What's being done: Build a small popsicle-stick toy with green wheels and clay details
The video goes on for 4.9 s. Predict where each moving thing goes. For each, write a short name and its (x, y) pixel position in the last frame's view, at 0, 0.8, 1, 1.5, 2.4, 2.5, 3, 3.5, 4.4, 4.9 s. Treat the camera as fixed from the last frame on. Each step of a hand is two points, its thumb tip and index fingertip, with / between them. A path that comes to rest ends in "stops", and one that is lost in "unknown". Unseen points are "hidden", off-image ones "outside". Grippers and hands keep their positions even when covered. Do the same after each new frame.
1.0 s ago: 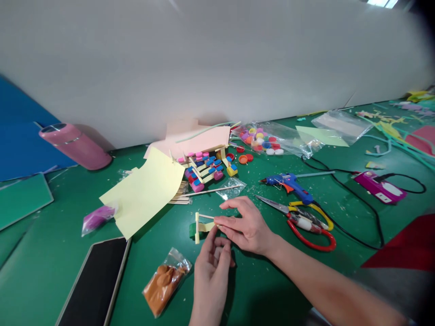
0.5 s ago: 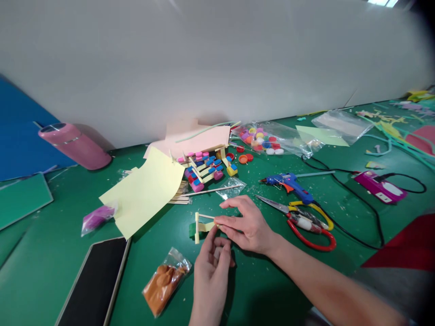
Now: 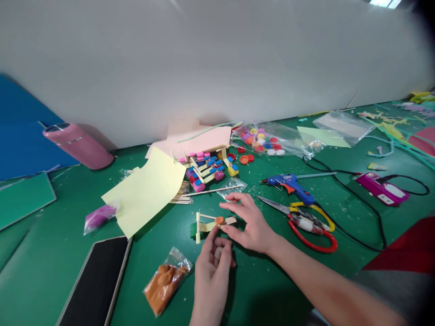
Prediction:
left hand: (229, 241)/(220, 225) (230, 241)/(222, 227) (229, 241)/(222, 226) (229, 241)/(221, 227) (228, 242)/(221, 228) (228, 242)/(221, 228) (228, 241)/(221, 227) (228, 242)/(221, 228) (228, 242)/(222, 230) (227, 293)/(230, 287)
right hand: (226, 226)/(220, 205) (220, 225)/(217, 219) (221, 226)/(216, 217) (221, 227)/(215, 219) (219, 228)/(213, 214) (220, 228)/(215, 213) (221, 227)/(217, 217) (220, 227)/(216, 217) (267, 194)/(263, 186) (253, 213)/(253, 230)

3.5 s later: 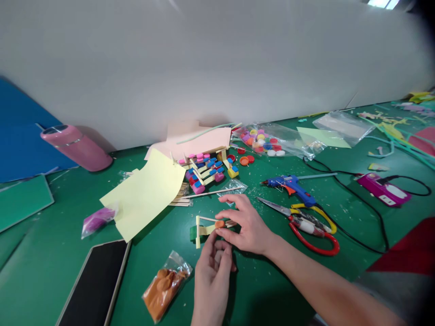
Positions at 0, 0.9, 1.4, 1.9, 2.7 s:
clear bag of orange-brown clay: (166, 288) (166, 288) (166, 288) (169, 286) (160, 297)
left hand: (228, 245)/(221, 231) (229, 246)/(222, 233) (228, 300)/(231, 292) (163, 279)/(162, 269) (147, 280)/(142, 272)
right hand: (220, 230)/(216, 220) (268, 196)/(264, 188) (254, 216)/(254, 233) (250, 221)/(251, 232) (183, 314)/(162, 306)

